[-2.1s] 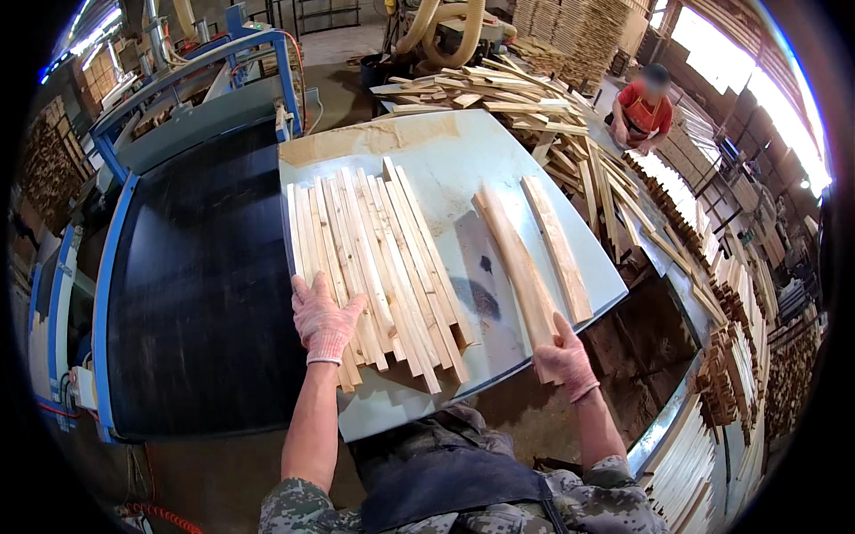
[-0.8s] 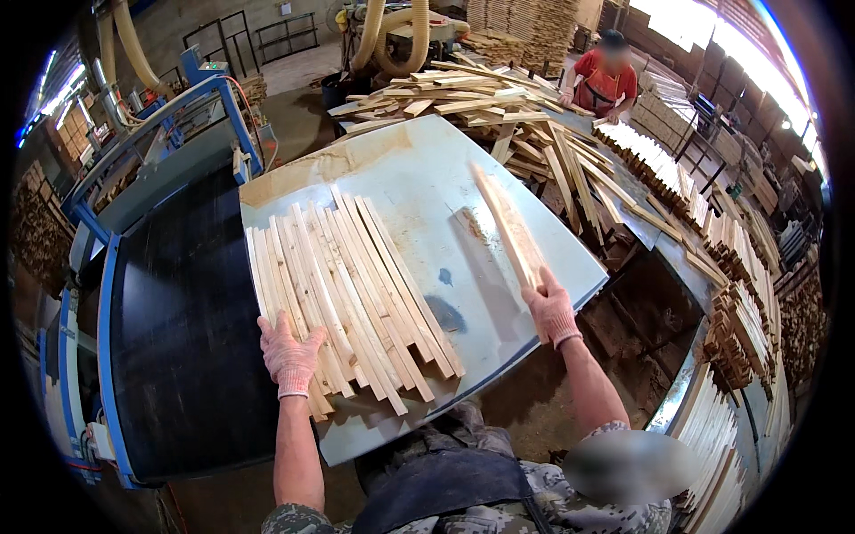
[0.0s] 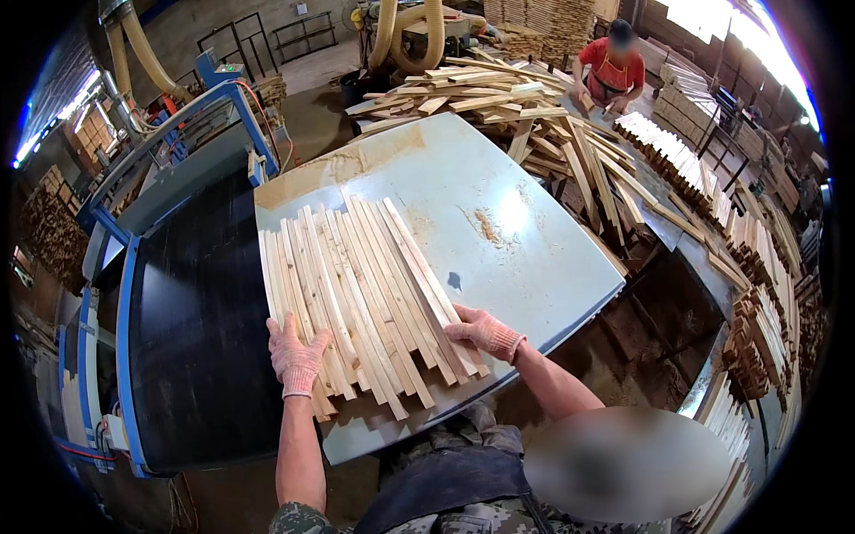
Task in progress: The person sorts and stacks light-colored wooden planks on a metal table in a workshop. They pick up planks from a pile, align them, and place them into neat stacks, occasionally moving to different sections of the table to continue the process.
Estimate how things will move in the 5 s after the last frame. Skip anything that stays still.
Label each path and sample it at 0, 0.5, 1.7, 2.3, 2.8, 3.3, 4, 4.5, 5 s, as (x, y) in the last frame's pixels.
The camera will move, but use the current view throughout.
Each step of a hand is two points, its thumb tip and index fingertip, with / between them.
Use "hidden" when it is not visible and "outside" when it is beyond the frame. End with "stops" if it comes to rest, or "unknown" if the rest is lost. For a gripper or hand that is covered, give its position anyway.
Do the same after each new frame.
bundle of light wooden strips: (355, 304) (364, 304) (543, 273) (380, 299) (189, 369) (132, 400) (141, 396) hidden hidden
left hand: (327, 337)/(286, 315) (325, 338)/(286, 316) (508, 252)/(480, 238) (342, 307)/(317, 306) (194, 392)/(169, 386) outside (303, 462)/(300, 461) (427, 429)/(416, 430) (494, 411)/(478, 409)
right hand: (445, 327)/(439, 309) (428, 317)/(442, 299) (587, 322)/(591, 317) (463, 322)/(471, 306) (253, 378)/(266, 356) (172, 402)/(192, 391) (300, 436)/(300, 433) (549, 508)/(541, 515) (519, 516)/(517, 516)

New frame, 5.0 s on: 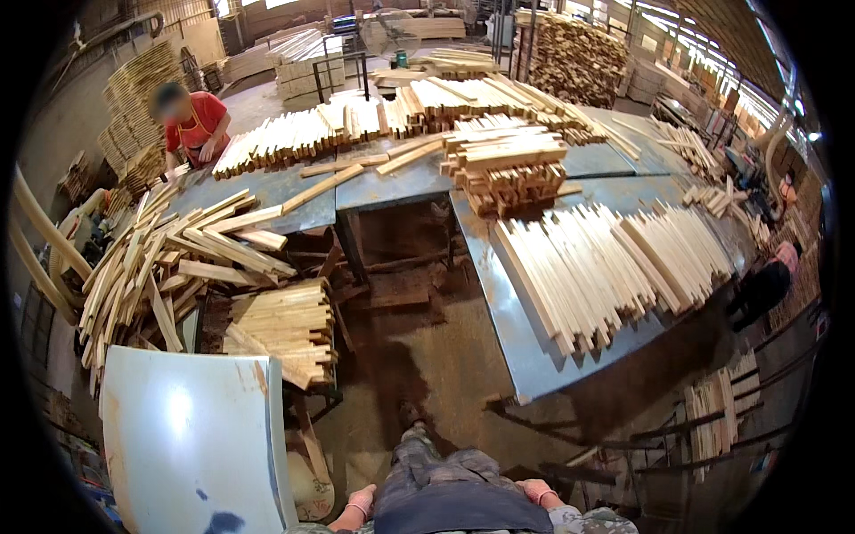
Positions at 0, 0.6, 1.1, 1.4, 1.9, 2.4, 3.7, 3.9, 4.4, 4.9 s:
left hand: (376, 485)/(370, 492) (355, 344)/(359, 349) (357, 327)/(362, 335) (349, 240)/(351, 247) (303, 181)/(303, 189) (291, 158)/(288, 171) (296, 157)/(298, 167) (299, 164)/(301, 175) (304, 158)/(307, 166) (311, 165)/(312, 174)
right hand: (516, 490)/(517, 487) (481, 363)/(487, 367) (447, 263)/(450, 265) (404, 222)/(410, 231) (373, 165)/(379, 176) (362, 145)/(363, 151) (359, 134)/(359, 144) (359, 140)/(360, 147) (358, 146)/(358, 155) (370, 141)/(370, 150)

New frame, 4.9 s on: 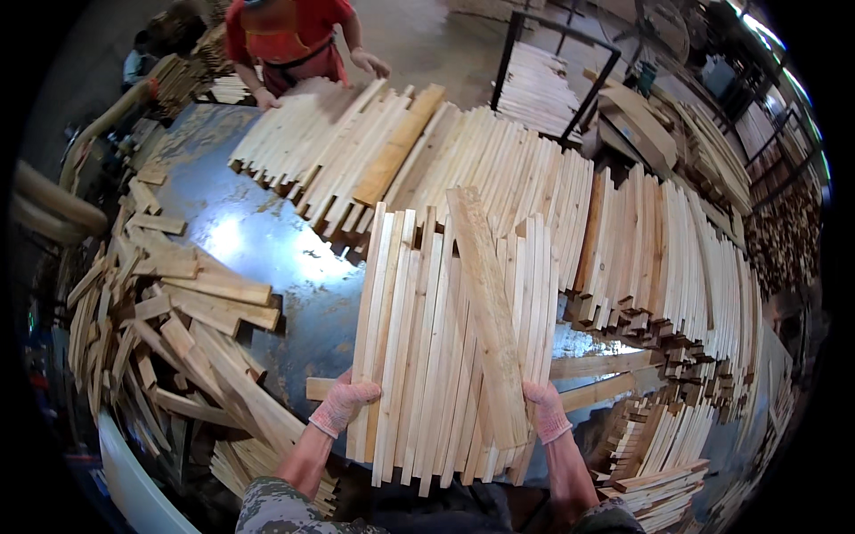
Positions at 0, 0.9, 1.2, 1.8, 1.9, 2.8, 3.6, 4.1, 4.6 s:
bundle of pale wooden strips: (448, 347) outside outside outside outside hidden hidden hidden hidden
wide tan wooden plank: (490, 318) outside outside hidden hidden hidden hidden hidden hidden
left hand: (377, 389)/(380, 368) outside outside outside unknown
right hand: (525, 384)/(516, 370) outside/(360, 528) outside outside outside outside unknown

